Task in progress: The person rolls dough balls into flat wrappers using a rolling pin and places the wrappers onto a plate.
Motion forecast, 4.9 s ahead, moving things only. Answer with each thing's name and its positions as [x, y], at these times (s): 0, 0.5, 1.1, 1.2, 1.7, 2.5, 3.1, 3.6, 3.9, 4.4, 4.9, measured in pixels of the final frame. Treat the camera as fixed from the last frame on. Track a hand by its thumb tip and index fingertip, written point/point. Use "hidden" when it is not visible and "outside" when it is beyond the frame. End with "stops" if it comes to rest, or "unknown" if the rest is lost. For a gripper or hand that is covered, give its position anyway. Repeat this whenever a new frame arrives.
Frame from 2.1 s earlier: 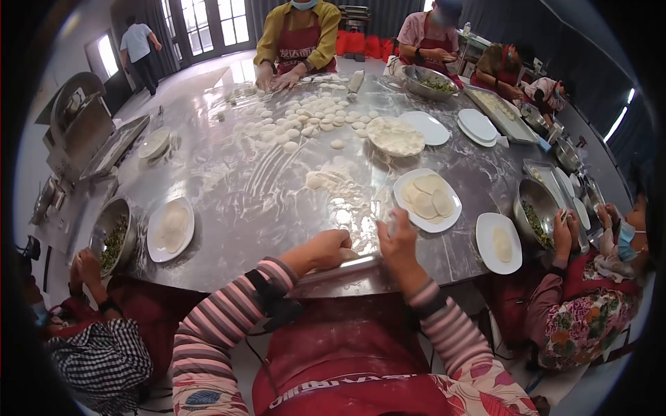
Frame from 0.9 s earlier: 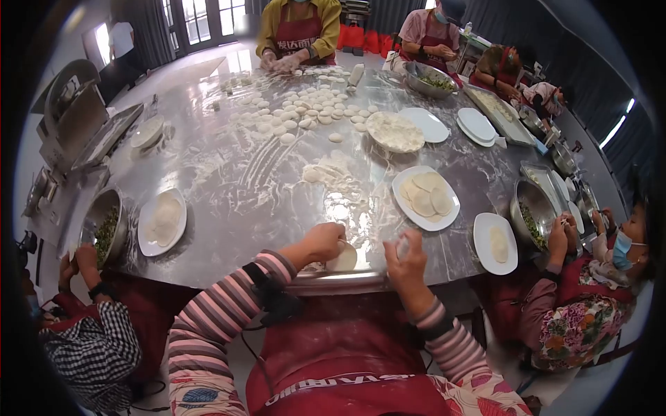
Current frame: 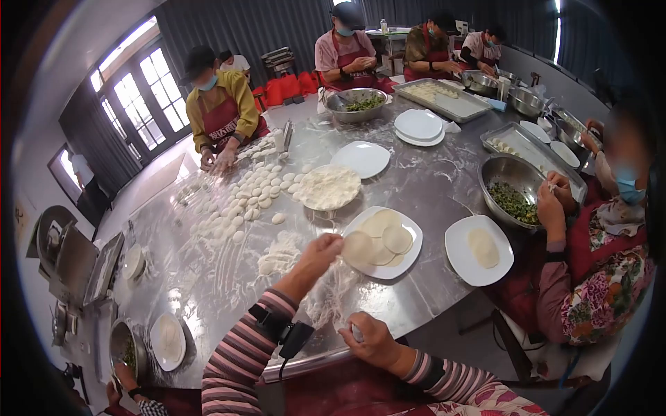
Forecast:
steel rolling pin: [310, 363] [305, 365] [300, 371] [298, 372] [292, 363] [309, 366] [304, 358] [306, 365] [305, 363] [307, 367] [312, 368]
round dough piece: [267, 266] [264, 271] [283, 301] [287, 306] [306, 333] [320, 334] [318, 333] stops
left hand: [342, 243]/[344, 242] [269, 284]/[268, 277] [266, 310]/[265, 307] [275, 326]/[277, 324] [298, 334]/[297, 330] [305, 333]/[303, 330] [306, 336]/[306, 332] [304, 337]/[303, 334] [305, 337]/[304, 332] [303, 334]/[303, 331] [304, 335]/[304, 326]
right hand: [343, 333]/[350, 320] [342, 331]/[350, 319] [343, 332]/[350, 323] [344, 334]/[352, 326] [320, 314]/[326, 307] [341, 323]/[348, 313] [329, 306]/[334, 295] [333, 315]/[340, 303] [330, 315]/[339, 303] [336, 319]/[342, 307] [343, 326]/[347, 313]

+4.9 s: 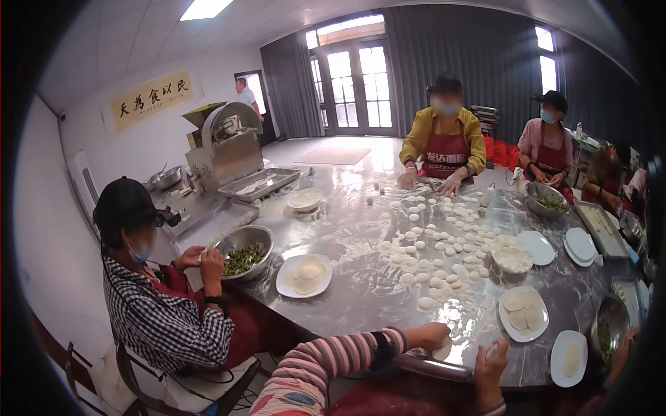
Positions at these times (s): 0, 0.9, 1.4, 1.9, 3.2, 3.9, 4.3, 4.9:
steel rolling pin: [435, 369] [439, 352] [440, 351] [438, 354] [446, 363] [440, 350] [439, 352] [439, 365]
round dough piece: [441, 348] [444, 347] [444, 348] [445, 348] [515, 302] stops
round dough piece: [427, 303] [427, 303] [427, 303] [427, 303] hidden hidden hidden [449, 351]
left hand: [442, 344]/[443, 339] [450, 338]/[446, 339] [448, 340]/[446, 339] [447, 340]/[445, 339] [427, 311]/[433, 303] [447, 340]/[447, 339] [452, 339]/[449, 339] [445, 344]/[441, 342]
right hand: [483, 350]/[495, 340] [482, 322]/[494, 314] [481, 320]/[492, 314] [482, 326]/[495, 319] [484, 353]/[498, 346] [484, 320]/[494, 315] [485, 324]/[495, 315] [486, 343]/[498, 336]

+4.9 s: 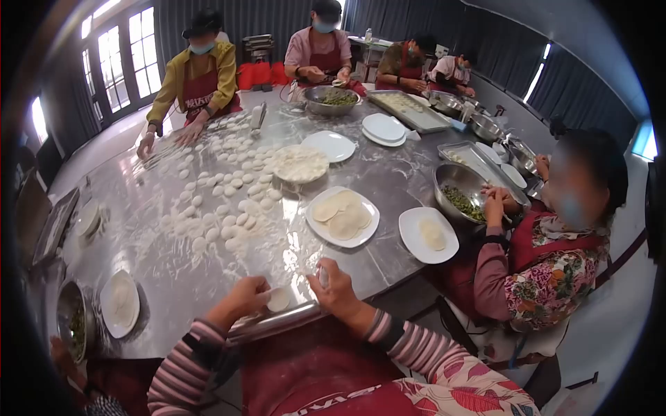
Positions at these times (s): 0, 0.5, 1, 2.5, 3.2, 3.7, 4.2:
round dough piece: [278, 301] [276, 298] [281, 295] [278, 292] [332, 216] [325, 210] [325, 210]
left hand: [271, 294]/[266, 292] [267, 294]/[265, 294] [268, 295]/[270, 293] [269, 290]/[269, 288] [322, 206]/[320, 206] [241, 245]/[243, 233] [253, 226]/[245, 219]
right hand: [310, 274]/[318, 260] [308, 275]/[316, 261] [304, 268]/[312, 255] [303, 265]/[310, 249] [313, 283]/[322, 268] [312, 289]/[321, 274] [312, 286]/[322, 273]

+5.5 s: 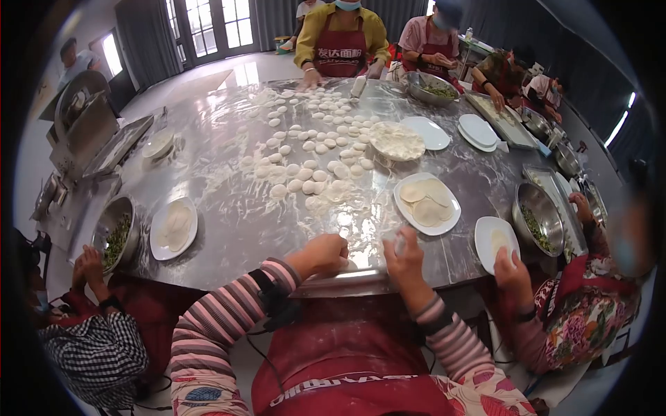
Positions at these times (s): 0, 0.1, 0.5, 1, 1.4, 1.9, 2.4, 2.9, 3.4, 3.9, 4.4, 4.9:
steel rolling pin: [341, 280] [338, 290] [341, 284] [336, 287] [341, 280] [341, 280] [343, 283] [341, 287] [339, 289] [322, 289] [323, 284] [332, 289]
white plate with wrappers: [427, 204] [427, 204] [427, 204] [427, 204] [427, 204] [427, 204] [427, 204] [427, 204] [427, 204] [427, 204] [427, 204] [447, 190]
round dough piece: [344, 264] [345, 267] [348, 265] [353, 260] [348, 262] [344, 262] [349, 261] [342, 261] [343, 262] [363, 256] [452, 194] hidden
left hand: [345, 263]/[341, 258] [340, 260]/[336, 257] [342, 256]/[340, 253] [342, 254]/[340, 252] [345, 258]/[342, 255] [342, 252]/[342, 249] [345, 250]/[346, 248] [344, 249]/[342, 246] [339, 250]/[340, 250] [358, 247]/[354, 246] [369, 242]/[359, 232] [329, 300]/[335, 280]
right hand: [386, 241]/[399, 231] [390, 261]/[403, 250] [388, 249]/[401, 237] [389, 250]/[403, 237] [385, 243]/[398, 232] [383, 244]/[397, 231] [385, 246]/[399, 233] [386, 248]/[400, 235] [386, 249]/[400, 238] [394, 264]/[408, 252] [402, 266]/[405, 247] [426, 207]/[421, 192]

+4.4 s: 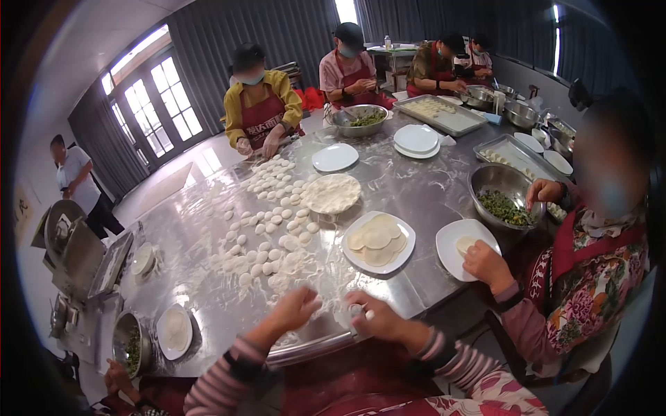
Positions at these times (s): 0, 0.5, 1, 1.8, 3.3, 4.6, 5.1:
steel rolling pin: [310, 346] [324, 347] [340, 339] [330, 334] [343, 354] [326, 323] [329, 318]
white plate with wrappers: [379, 242] [396, 218] [418, 199] stops
empty white plate: [416, 138] [416, 138] [416, 138] [416, 138] hidden [378, 245] [302, 225]
left hand: [320, 304]/[312, 297] [305, 362]/[302, 345] [291, 358]/[292, 341] [292, 345]/[284, 329] unknown
right hand: [350, 320]/[349, 301] [373, 248]/[364, 236] [461, 48]/[455, 34] [431, 157]/[427, 149] unknown

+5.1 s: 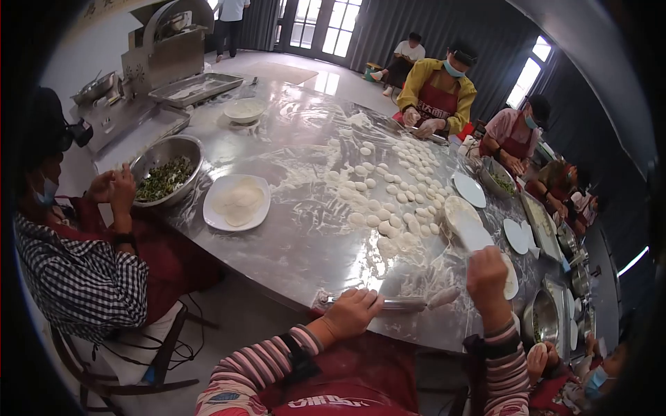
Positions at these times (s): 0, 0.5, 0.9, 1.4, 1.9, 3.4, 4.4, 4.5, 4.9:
steel rolling pin: [385, 304] [389, 312] [389, 311] [364, 319] [353, 332] [373, 315] [375, 300] stops
empty white plate: [473, 235] [328, 243] [330, 245] [315, 235] [310, 239] stops
round dough piece: hidden hidden hidden hidden hidden [392, 302] [399, 301] [399, 301] [407, 298]
left hand: [373, 312]/[381, 297] [374, 314]/[382, 300] [375, 307]/[383, 292] [351, 270]/[357, 252] [366, 177]/[353, 168] [397, 295]/[396, 288] [403, 295]/[400, 294] [403, 295]/[401, 294] [407, 292]/[404, 288]
right hand: [473, 264]/[474, 264] [303, 270]/[305, 265] [442, 285]/[453, 273] [449, 303]/[449, 304] [447, 301]/[449, 302] [447, 299]/[450, 302] [442, 273]/[447, 273] [440, 285]/[445, 286] [440, 273]/[447, 273]

